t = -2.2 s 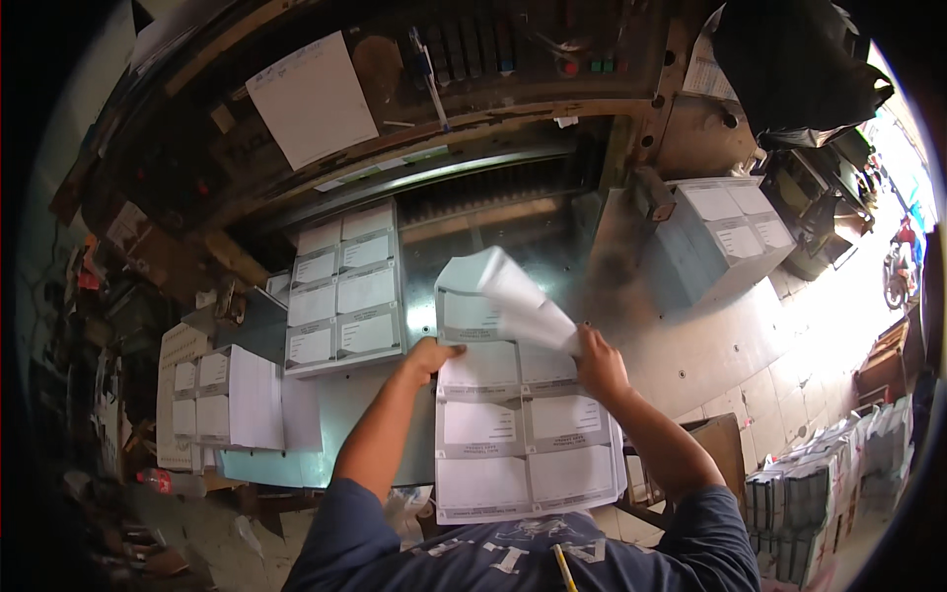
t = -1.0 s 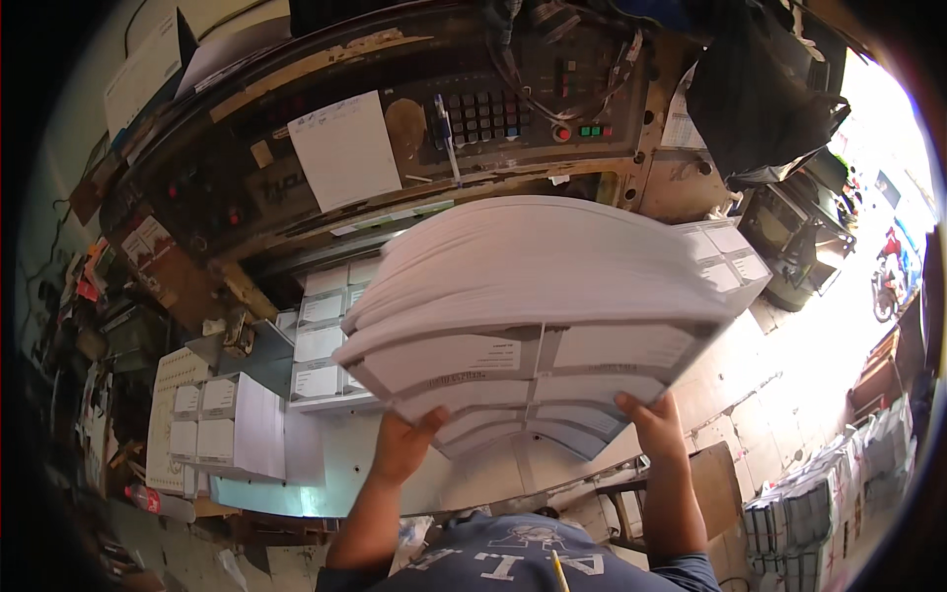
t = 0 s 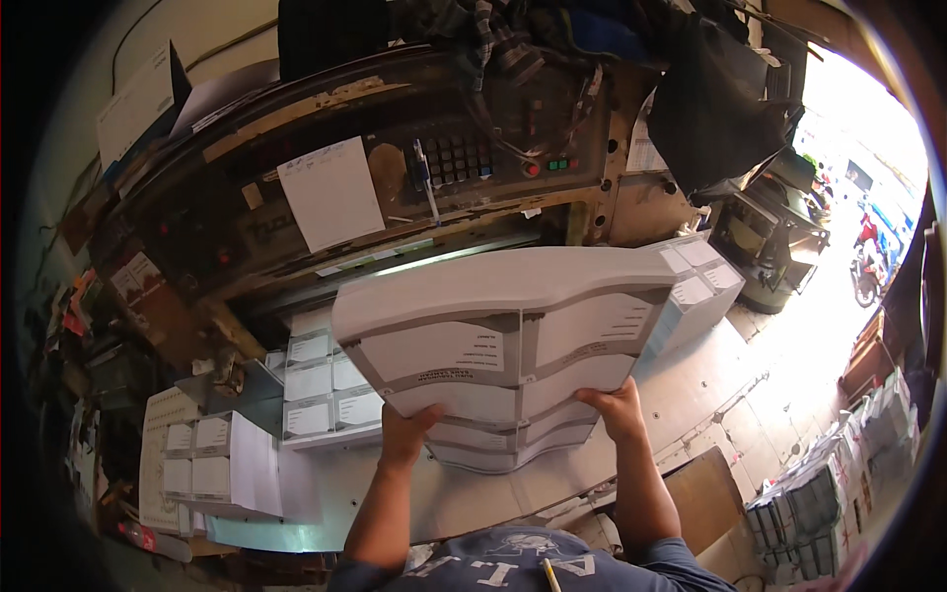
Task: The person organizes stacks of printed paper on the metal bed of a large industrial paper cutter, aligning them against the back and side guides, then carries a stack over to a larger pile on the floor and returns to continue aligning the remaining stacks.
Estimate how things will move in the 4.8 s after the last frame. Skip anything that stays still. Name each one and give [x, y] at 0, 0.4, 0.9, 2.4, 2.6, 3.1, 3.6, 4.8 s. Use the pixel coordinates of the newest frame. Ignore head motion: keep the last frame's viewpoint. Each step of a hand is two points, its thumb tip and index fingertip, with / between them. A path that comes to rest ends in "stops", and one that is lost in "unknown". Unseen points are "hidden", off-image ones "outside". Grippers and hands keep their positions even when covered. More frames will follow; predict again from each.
stack of printed sheets: [511, 370] [514, 379] [518, 377] [517, 377] [564, 376] [548, 464] [550, 450] [513, 511]
left hand: [440, 412]/[424, 379] [449, 425]/[433, 397] [449, 424]/[438, 406] [454, 398]/[444, 383] [499, 354]/[497, 323] [578, 429]/[582, 413] outside/[561, 584] outside/[476, 591]
right hand: [574, 397]/[579, 375] [581, 404]/[585, 380] [581, 410]/[587, 387] [548, 341]/[538, 279] [658, 365]/[665, 321] [617, 499]/[616, 493] [610, 491]/[612, 484] [586, 470]/[562, 477]

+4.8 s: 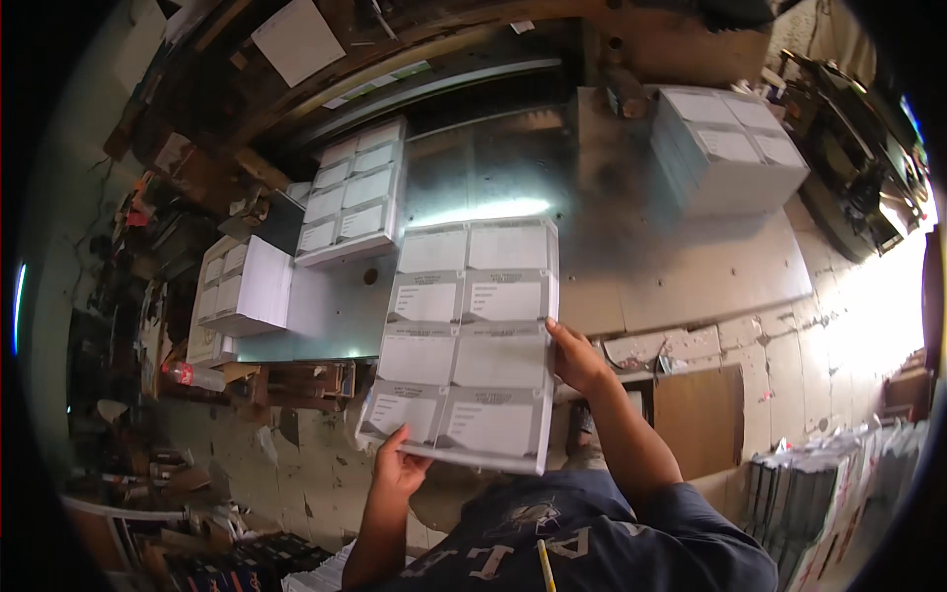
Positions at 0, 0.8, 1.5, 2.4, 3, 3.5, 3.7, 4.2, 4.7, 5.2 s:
stack of printed sheets: [462, 340] [409, 250] [338, 213] [354, 201] [365, 206] [347, 198] [344, 196] [342, 192] [344, 199] [341, 208]
left hand: [403, 429]/[410, 420] [351, 343]/[348, 318] [291, 255]/[296, 249] [291, 237]/[305, 246] [332, 243]/[326, 269] [311, 253]/[320, 260] [303, 258]/[315, 249] [304, 251]/[317, 241] [315, 263]/[325, 253] [309, 264]/[319, 260]
right hand: [549, 317]/[530, 321] [496, 170]/[497, 162] [394, 146]/[402, 147] [404, 130]/[409, 135] [400, 132]/[405, 137] [392, 143]/[411, 149] [397, 145]/[403, 157] [393, 145]/[399, 152] [393, 159]/[397, 164] [349, 160]/[348, 152]

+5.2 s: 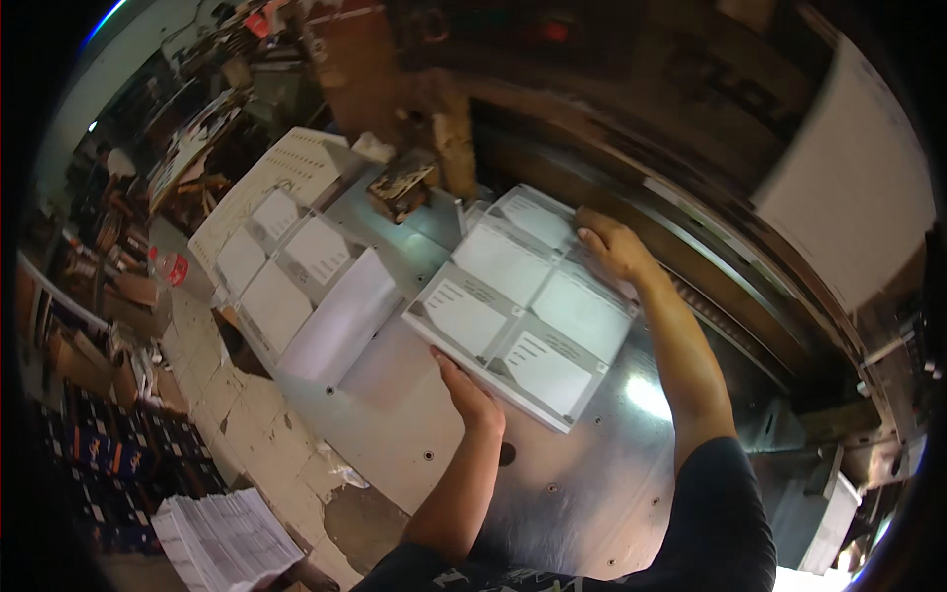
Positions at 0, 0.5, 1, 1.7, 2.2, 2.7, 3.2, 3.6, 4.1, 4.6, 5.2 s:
stack of printed sheets: [528, 303] [520, 294] [514, 305] [529, 304] [542, 298] [555, 300] [548, 294] [582, 329] [604, 304] [553, 343] hidden
left hand: [435, 357]/[445, 335] [435, 360]/[446, 343] [439, 358]/[445, 344] [474, 307]/[459, 271] [457, 299]/[437, 275] [424, 249]/[425, 284] [383, 253]/[386, 267] [437, 357]/[451, 365] [475, 339]/[515, 324] outside/[389, 590] outside
right hand: [586, 240]/[586, 218] [483, 347]/[478, 300] [479, 271]/[505, 230] [548, 341]/[574, 307] [538, 421]/[584, 394] [555, 369]/[577, 375] [570, 374]/[583, 369] [572, 368]/[571, 364] [573, 371]/[584, 363] [586, 504]/[615, 485] [233, 556]/[238, 549]

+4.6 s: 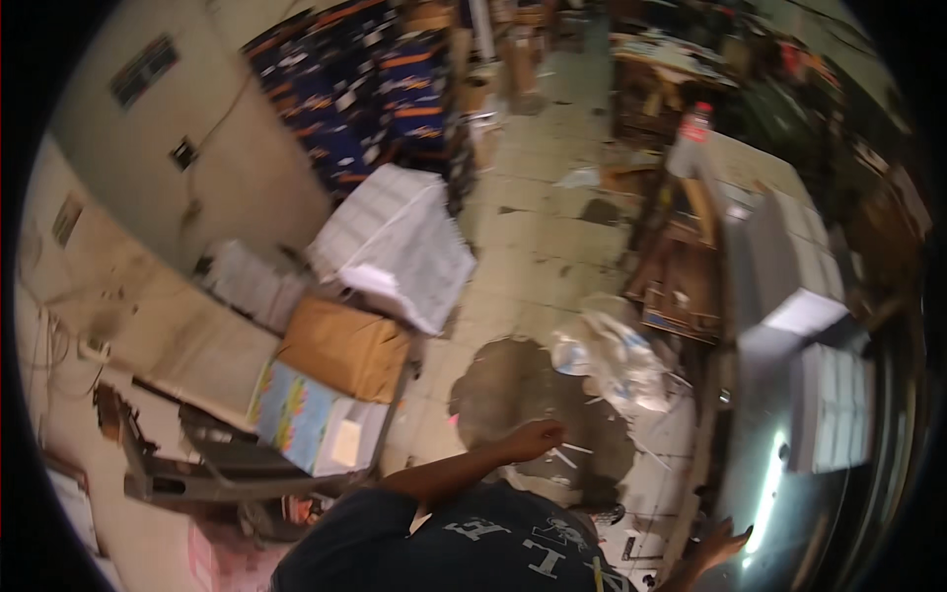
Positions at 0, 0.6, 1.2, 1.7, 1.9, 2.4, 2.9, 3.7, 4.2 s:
left hand: [565, 437]/[568, 428] [337, 329]/[341, 337] [333, 284]/[338, 294] [355, 286]/[358, 297] [359, 289]/[360, 297] [360, 294]/[361, 305] [377, 275]/[354, 272] [371, 262]/[367, 257] [372, 252]/[370, 256]
right hand: [731, 519]/[754, 523] [480, 265]/[482, 267] [446, 239]/[448, 247] [418, 216]/[427, 213] [419, 196]/[427, 190] [403, 187]/[408, 187] [417, 186]/[426, 178] [396, 274]/[405, 277] [364, 277]/[382, 270]

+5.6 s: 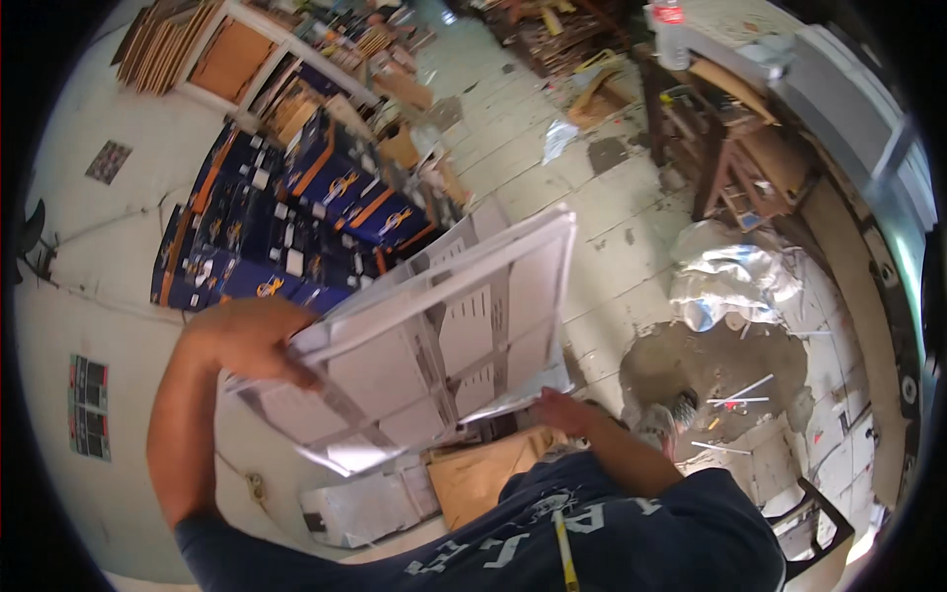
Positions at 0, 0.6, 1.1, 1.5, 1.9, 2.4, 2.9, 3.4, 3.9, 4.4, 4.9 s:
stack of printed sheets: [429, 340] [888, 361] hidden hidden hidden hidden hidden hidden hidden hidden hidden
right hand: [536, 412]/[531, 402] [847, 390]/[830, 347] unknown

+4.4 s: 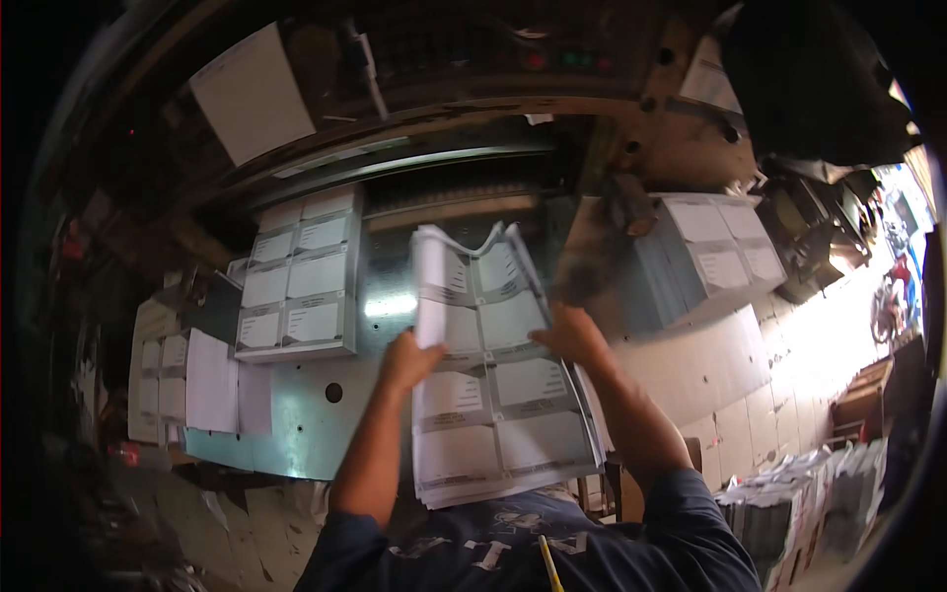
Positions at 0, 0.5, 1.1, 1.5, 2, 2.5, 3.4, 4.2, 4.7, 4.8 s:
stack of printed sheets: [491, 370] [486, 348] [489, 356] [472, 310] [496, 354] [487, 328] [492, 334] [489, 329] [501, 313] [493, 325]
left hand: [447, 350]/[433, 340] [404, 344]/[409, 328] [364, 441]/[339, 384] [418, 376]/[408, 358] [404, 441]/[391, 407] [384, 428]/[375, 370] [386, 385]/[362, 333] [390, 393]/[368, 341] [411, 352]/[391, 320] [421, 336]/[398, 306]
right hand: [530, 338]/[548, 323] [571, 332]/[566, 321] [626, 394]/[630, 337] [546, 348]/[564, 310] [598, 403]/[603, 373] [610, 367]/[602, 331] [601, 356]/[622, 303] [588, 373]/[605, 318] [588, 328]/[592, 296] [586, 318]/[586, 289]

